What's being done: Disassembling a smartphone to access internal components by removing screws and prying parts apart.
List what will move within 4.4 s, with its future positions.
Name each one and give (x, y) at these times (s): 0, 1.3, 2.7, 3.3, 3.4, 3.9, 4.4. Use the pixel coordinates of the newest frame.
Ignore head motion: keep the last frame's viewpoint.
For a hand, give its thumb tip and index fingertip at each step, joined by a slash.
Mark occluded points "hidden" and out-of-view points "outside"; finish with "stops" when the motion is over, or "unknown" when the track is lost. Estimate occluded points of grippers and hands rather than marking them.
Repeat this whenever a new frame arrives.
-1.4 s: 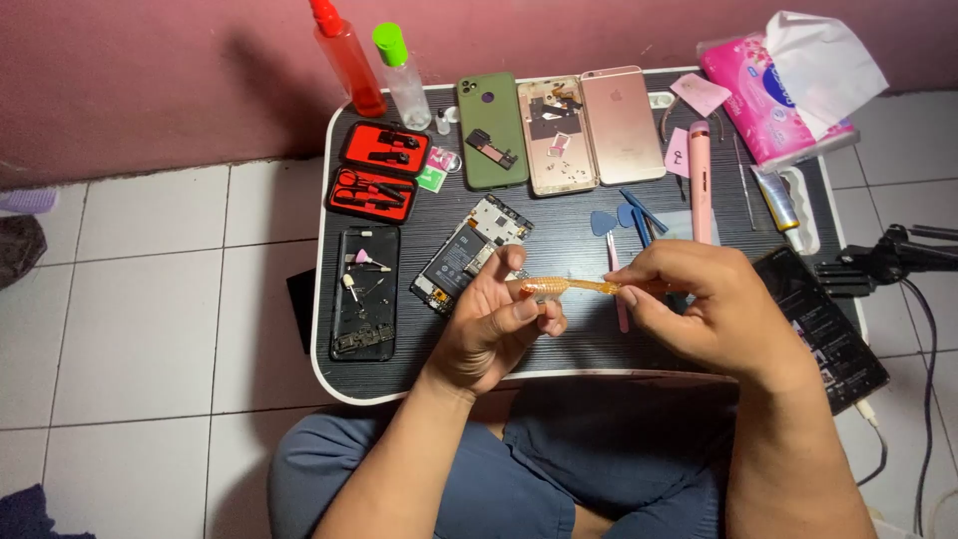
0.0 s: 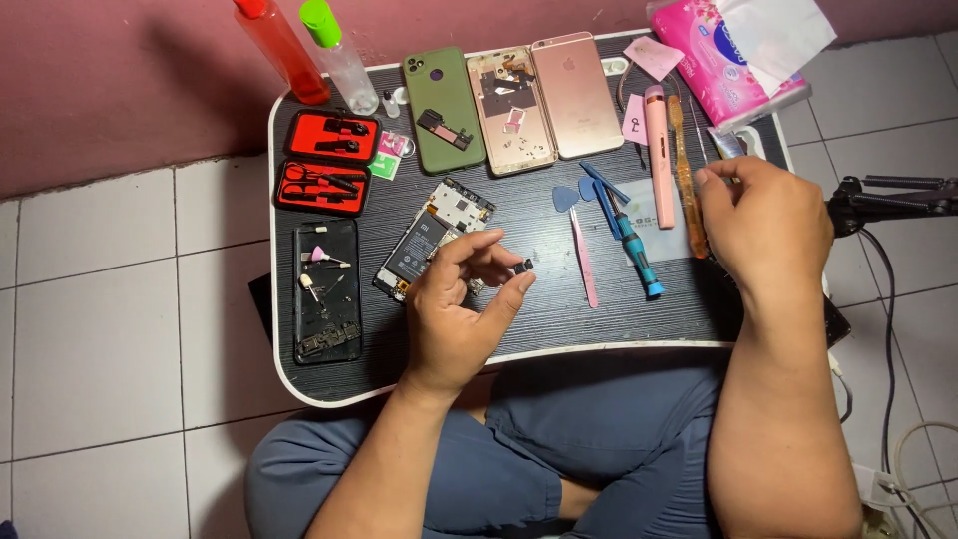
pink cleaning wipe: (653, 57) (653, 57) (523, 266) (524, 262) (518, 264) stops
left hand: (528, 284)/(496, 236) (520, 279)/(476, 223) (511, 267)/(468, 213) (509, 274)/(478, 217) stops
right hand: (709, 179)/(717, 181) (664, 100)/(669, 105) (545, 266)/(533, 256) (547, 276)/(531, 261) (542, 275)/(528, 265) (544, 276)/(528, 266) (541, 265)/(529, 273)

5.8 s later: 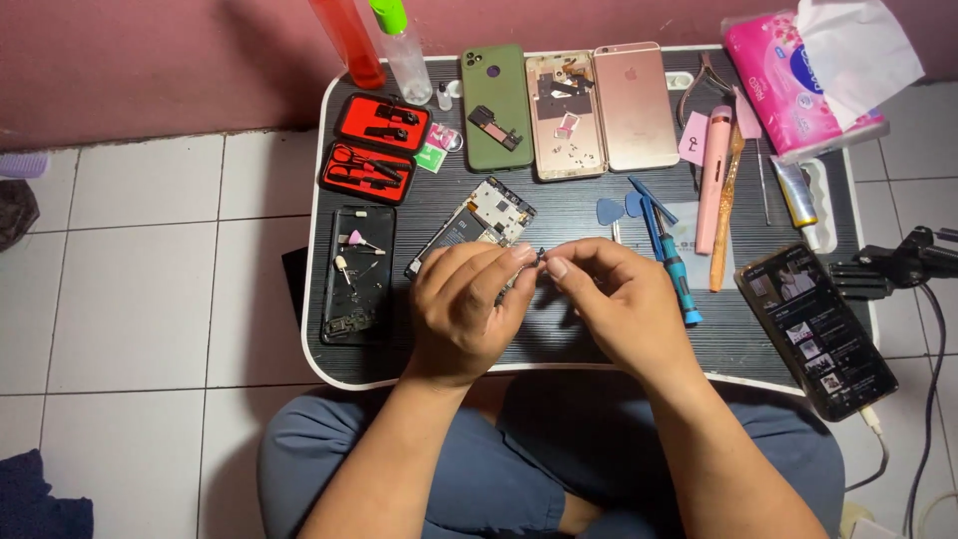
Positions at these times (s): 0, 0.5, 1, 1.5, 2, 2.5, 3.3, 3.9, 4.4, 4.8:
phone motherboard: (513, 282) (513, 282) (513, 282) (513, 282) (513, 282) (513, 282) (513, 282) (513, 282) (513, 282) (498, 261)
left hand: (535, 258)/(532, 242) (545, 270)/(538, 245) (544, 279)/(547, 264) (530, 260)/(532, 259) (531, 263)/(529, 260) (537, 262)/(537, 255) (539, 262)/(524, 236) (539, 264)/(517, 230) (465, 232)/(460, 227) (501, 258)/(473, 244)
right hand: (556, 266)/(552, 259) (551, 269)/(548, 260) (550, 294)/(545, 284) (544, 280)/(547, 261) (537, 274)/(542, 262) (545, 271)/(547, 259) (559, 263)/(555, 253) (545, 266)/(547, 256) stops

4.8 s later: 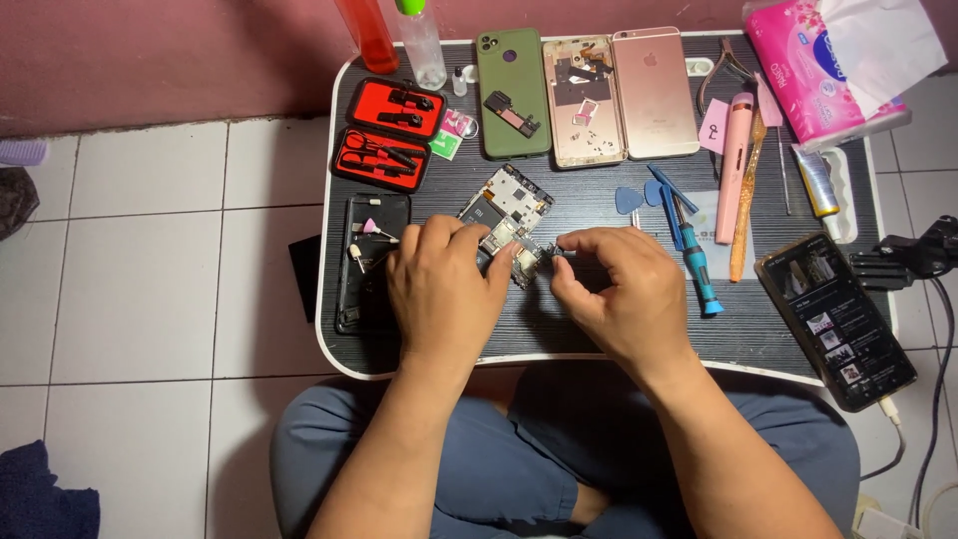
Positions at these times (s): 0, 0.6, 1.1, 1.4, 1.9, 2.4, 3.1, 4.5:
tiny black camera module: (552, 252) (563, 250) (584, 247) (574, 249) hidden hidden hidden hidden
phone motherboard: (515, 253) (547, 239) (570, 233) (565, 236) (570, 240) stops
left hand: (514, 249)/(484, 235) (519, 238)/(509, 234) (503, 229)/(527, 211) (523, 241)/(529, 208) (539, 255)/(545, 214) (544, 259)/(547, 226) (537, 250)/(538, 226) (543, 255)/(498, 193)
right hand: (558, 255)/(567, 247) (561, 256)/(568, 248) (584, 248)/(587, 235) (576, 253)/(582, 241) (572, 248)/(576, 242) (568, 254)/(572, 248) (559, 260)/(577, 206) (575, 263)/(581, 235)

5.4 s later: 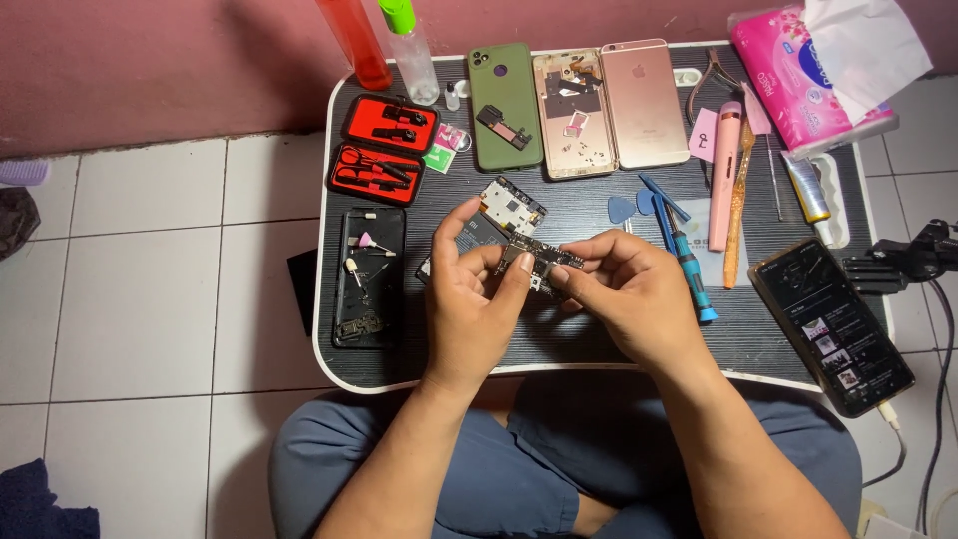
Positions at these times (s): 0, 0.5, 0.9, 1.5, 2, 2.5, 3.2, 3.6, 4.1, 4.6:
phone motherboard: (540, 262) (540, 261) (539, 263) (717, 160) (595, 235) (618, 218) (603, 202) (599, 201) (558, 211) (560, 198)
opened phone chassis with battery: (482, 231) (482, 231) (482, 231) (485, 232) (489, 241) (507, 274) (545, 277) (532, 270) (464, 230) (437, 215)
left hand: (526, 263)/(474, 202) (525, 267)/(470, 201) (522, 264)/(470, 202) (505, 265)/(462, 211) (508, 283)/(460, 209) (498, 268)/(479, 231) (530, 268)/(537, 238) (519, 260)/(520, 232) (459, 235)/(433, 199) (443, 219)/(406, 181)
right hand: (558, 274)/(567, 251) (559, 270)/(569, 248) (558, 274)/(567, 250) (735, 185)/(759, 169) (623, 250)/(629, 224) (639, 232)/(651, 208) (631, 209)/(638, 186) (629, 208)/(634, 188) (592, 217)/(584, 200) (527, 238)/(511, 241)

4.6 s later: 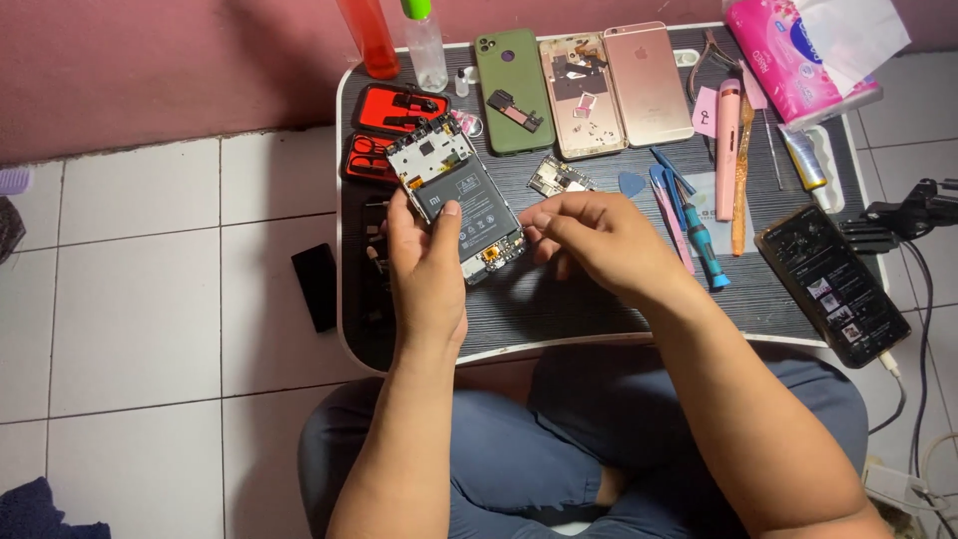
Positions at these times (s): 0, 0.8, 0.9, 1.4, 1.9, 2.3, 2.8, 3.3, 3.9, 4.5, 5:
orange toothbrush: (742, 177) (742, 177) (742, 177) (742, 177) (742, 177) (742, 177) (742, 177) (742, 177) (746, 177) (601, 257) (553, 284)
opened phone chassis with battery: (457, 199) (456, 195) (452, 193) (483, 210) (507, 215) (503, 229) (520, 238) (506, 230) stops
black loudspeaker module: (513, 111) (518, 105) (518, 105) (580, 136) (636, 185) (631, 192) (624, 208) (594, 255) (566, 259) (536, 249) (524, 249)
left hand: (465, 202)/(423, 167) (446, 210)/(419, 171) (440, 210)/(413, 173) (454, 200)/(462, 189) (460, 196)/(465, 183) (499, 220)/(421, 175) (527, 232)/(459, 199) (532, 206)/(598, 207) (584, 251)/(581, 203) (493, 213)/(545, 179) (455, 211)/(534, 176)
right hand: (544, 220)/(525, 225) (532, 118)/(547, 103) (538, 116)/(553, 107) (587, 170)/(609, 157) (655, 199)/(657, 195) (666, 200)/(658, 185) (662, 213)/(657, 198) (638, 230)/(638, 216) (763, 159)/(765, 179) (612, 290)/(600, 233) (588, 321)/(553, 275)

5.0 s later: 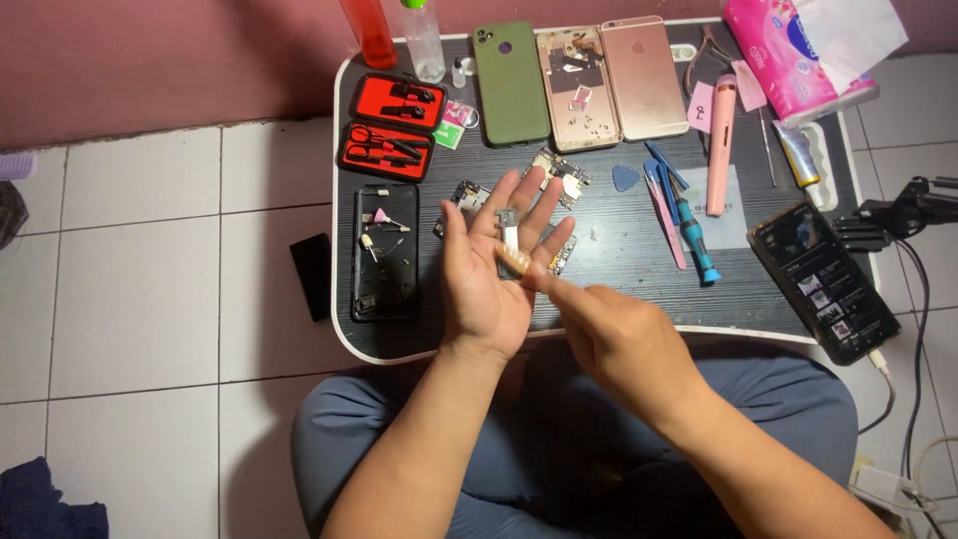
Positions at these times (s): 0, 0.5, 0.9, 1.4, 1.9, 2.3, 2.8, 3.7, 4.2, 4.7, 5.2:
orange toothbrush: (536, 277) (536, 237) (541, 235) (541, 274) (558, 240) (692, 190) (743, 148) (733, 160) stops
opened phone chassis with battery: (472, 213) (472, 213) (472, 213) (472, 213) (472, 213) (472, 213) (472, 213) (472, 213) (472, 213) (516, 241) (486, 234)
black loudspeaker module: (507, 243) (512, 254) (519, 253) (518, 246) (543, 265) (517, 256) (497, 254) (587, 238) (565, 272) (567, 253) (547, 235)
left hand: (439, 204)/(518, 170) (438, 216)/(522, 181) (436, 212)/(522, 175) (440, 219)/(523, 184) (490, 221)/(556, 200) (503, 200)/(520, 195) (471, 220)/(530, 151) (399, 438)/(453, 441) (457, 423)/(462, 444) (554, 275)/(542, 224) (534, 236)/(512, 199)
right hand: (570, 315)/(535, 268) (565, 269)/(536, 225) (572, 265)/(542, 235) (571, 303)/(542, 276) (589, 273)/(566, 232) (710, 235)/(697, 191) (748, 156)/(772, 124) (597, 262)/(603, 237) (588, 250)/(578, 241) (593, 244)/(569, 223) (577, 247)/(581, 242)

